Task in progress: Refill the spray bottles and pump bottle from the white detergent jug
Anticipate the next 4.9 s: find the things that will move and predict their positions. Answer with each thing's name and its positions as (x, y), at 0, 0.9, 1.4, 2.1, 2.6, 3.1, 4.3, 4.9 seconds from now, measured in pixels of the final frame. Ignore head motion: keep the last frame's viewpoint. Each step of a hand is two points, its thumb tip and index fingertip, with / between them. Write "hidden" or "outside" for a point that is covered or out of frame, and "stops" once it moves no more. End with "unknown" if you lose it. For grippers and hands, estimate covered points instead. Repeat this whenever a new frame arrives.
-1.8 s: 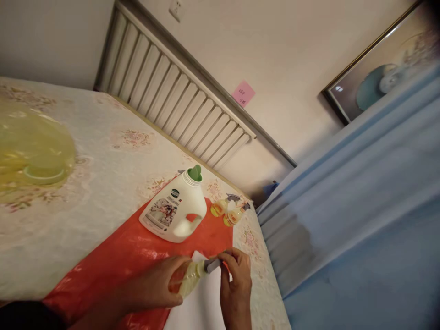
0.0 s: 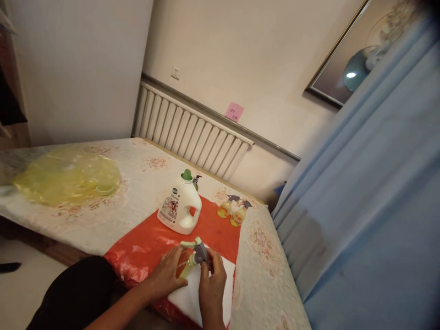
clear yellow ribbed spray bottle: (186, 266) (186, 263) (186, 263) (179, 248) (181, 248) (181, 249) (182, 245) (184, 248)
grey trigger spray head with tube: (201, 252) (200, 254) (222, 249) (249, 256) (234, 244) (228, 239) stops
left hand: (181, 279)/(188, 250) (187, 270)/(190, 251) (188, 265)/(189, 250) (183, 249)/(180, 236) (184, 254)/(178, 236) (184, 254)/(178, 236) (184, 249)/(181, 230) (190, 239)/(191, 235)
right hand: (207, 263)/(204, 250) (201, 262)/(199, 256) (220, 256)/(221, 250) (245, 256)/(246, 257) (232, 239)/(230, 247) (226, 247)/(226, 243) (209, 265)/(204, 262) (209, 265)/(204, 263)

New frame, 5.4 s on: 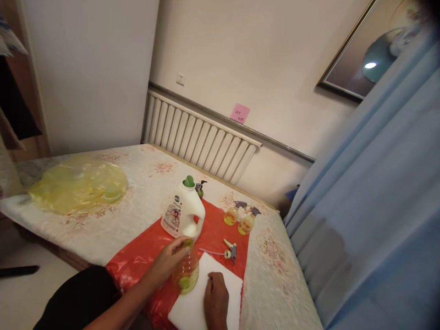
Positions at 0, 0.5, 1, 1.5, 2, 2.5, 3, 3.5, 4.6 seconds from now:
clear yellow ribbed spray bottle: (187, 269) (190, 278) (190, 278) (183, 264) (178, 255) stops
left hand: (191, 246)/(193, 241) (189, 249)/(192, 244) (189, 248)/(192, 243) (189, 246)/(189, 239) (185, 245)/(185, 236) (185, 247)/(186, 238) (185, 246)/(186, 238) (185, 247)/(186, 239) (183, 249)/(182, 234)

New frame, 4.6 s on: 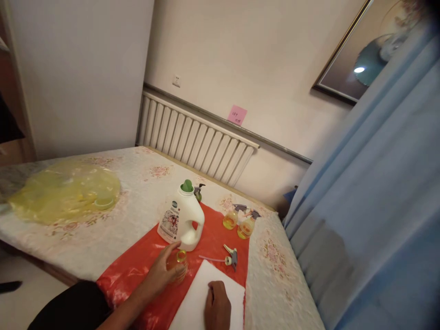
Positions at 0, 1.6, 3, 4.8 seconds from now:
white detergent jug: (181, 217) (181, 217) (197, 192) (220, 284)
left hand: (182, 259)/(180, 242) (173, 274)/(188, 249) (172, 273)/(187, 253) unknown
right hand: (214, 288)/(208, 288) (208, 286)/(207, 286) (206, 193)/(212, 194) (231, 272)/(230, 267)

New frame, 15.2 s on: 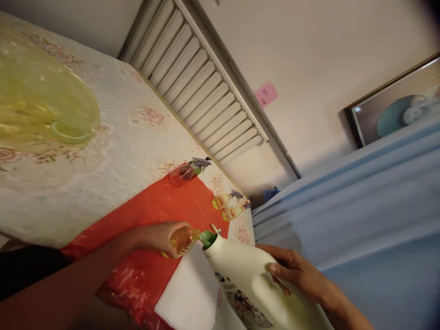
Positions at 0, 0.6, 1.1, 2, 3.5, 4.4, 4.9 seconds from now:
white detergent jug: (250, 280) (249, 280) (249, 281) (249, 281) (197, 192) (188, 188) (188, 188)
right hand: (267, 266)/(251, 254) (266, 264)/(250, 252) (266, 265)/(250, 252) (266, 266)/(250, 253) (212, 206)/(214, 200) (208, 278)/(204, 272) (208, 285)/(203, 284)

